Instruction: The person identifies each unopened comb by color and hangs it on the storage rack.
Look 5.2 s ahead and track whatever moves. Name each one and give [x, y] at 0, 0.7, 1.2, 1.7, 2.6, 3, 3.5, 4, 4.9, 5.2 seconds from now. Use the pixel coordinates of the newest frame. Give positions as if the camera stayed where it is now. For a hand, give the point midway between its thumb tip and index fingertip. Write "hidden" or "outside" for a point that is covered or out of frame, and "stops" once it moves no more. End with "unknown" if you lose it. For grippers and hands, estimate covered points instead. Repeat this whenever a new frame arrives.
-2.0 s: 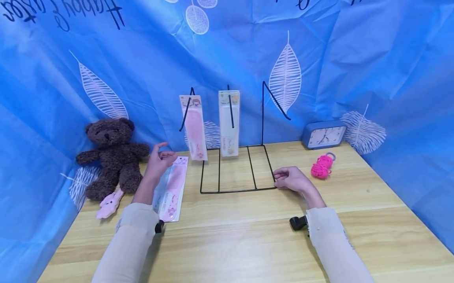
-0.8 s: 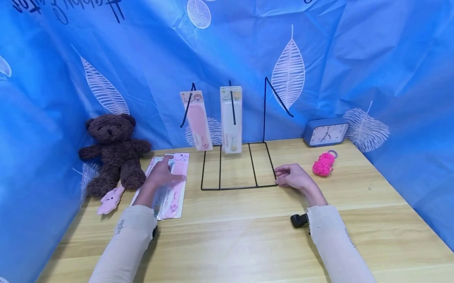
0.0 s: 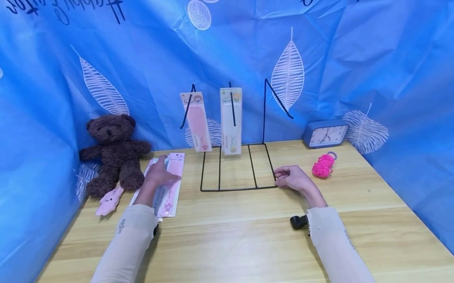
pink comb in pink packaging: [172, 185] [164, 176] [162, 167] [162, 161] [161, 149] [160, 148] [160, 150] [168, 158] [175, 153] [178, 150]
left hand: [170, 167] [163, 162] [158, 151] [157, 146] [154, 137] [153, 137] [153, 141] [163, 148] [169, 142] [171, 138]

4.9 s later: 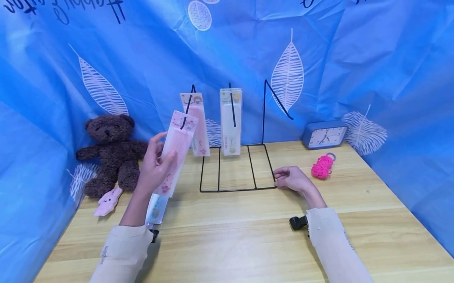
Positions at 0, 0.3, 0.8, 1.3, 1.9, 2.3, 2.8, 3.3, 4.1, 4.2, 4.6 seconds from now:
pink comb in pink packaging: [175, 153] [178, 151] [183, 147] [186, 142] [190, 136] [192, 133] [195, 129] stops
left hand: [169, 142] [171, 139] [175, 134] [179, 128] [182, 122] [183, 122] [183, 124] [177, 130] [159, 145] [158, 148] [157, 161]

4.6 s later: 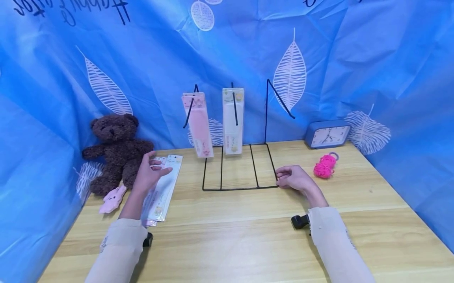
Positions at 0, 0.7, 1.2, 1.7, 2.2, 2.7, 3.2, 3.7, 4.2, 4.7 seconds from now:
pale green packaged comb: [166, 188] [166, 188] [168, 189] [168, 188] [166, 182] [164, 177] [162, 174] [166, 169] [175, 164] [185, 163]
left hand: [161, 160] [163, 168] [169, 172] [169, 173] [168, 166] [166, 160] [162, 157] [166, 155] [177, 152] [187, 151]

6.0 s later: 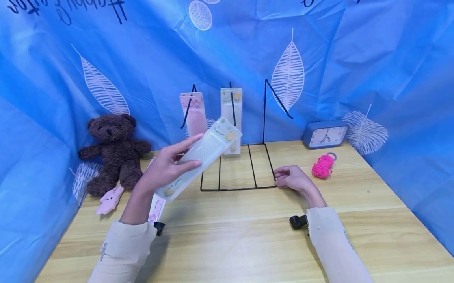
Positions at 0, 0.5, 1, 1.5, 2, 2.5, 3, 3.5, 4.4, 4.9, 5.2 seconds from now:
pale green packaged comb: [199, 159] [203, 157] [204, 157] [206, 155] [211, 148] [216, 143] [221, 139] [224, 136] [234, 137] stops
left hand: [200, 148] [204, 146] [205, 145] [208, 141] [212, 132] [216, 126] [220, 122] stops

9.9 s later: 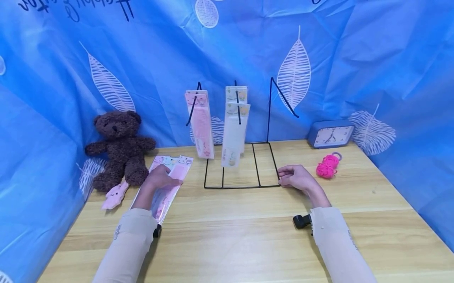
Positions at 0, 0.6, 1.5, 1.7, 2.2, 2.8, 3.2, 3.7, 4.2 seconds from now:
pink comb in cartoon packaging: [171, 189] [167, 181] [167, 168] [167, 166] [167, 166] [167, 165] [169, 162] [173, 160] [180, 158]
left hand: [173, 179] [168, 169] [165, 153] [165, 152] [166, 154] [162, 160] [164, 156] [169, 154] [176, 149]

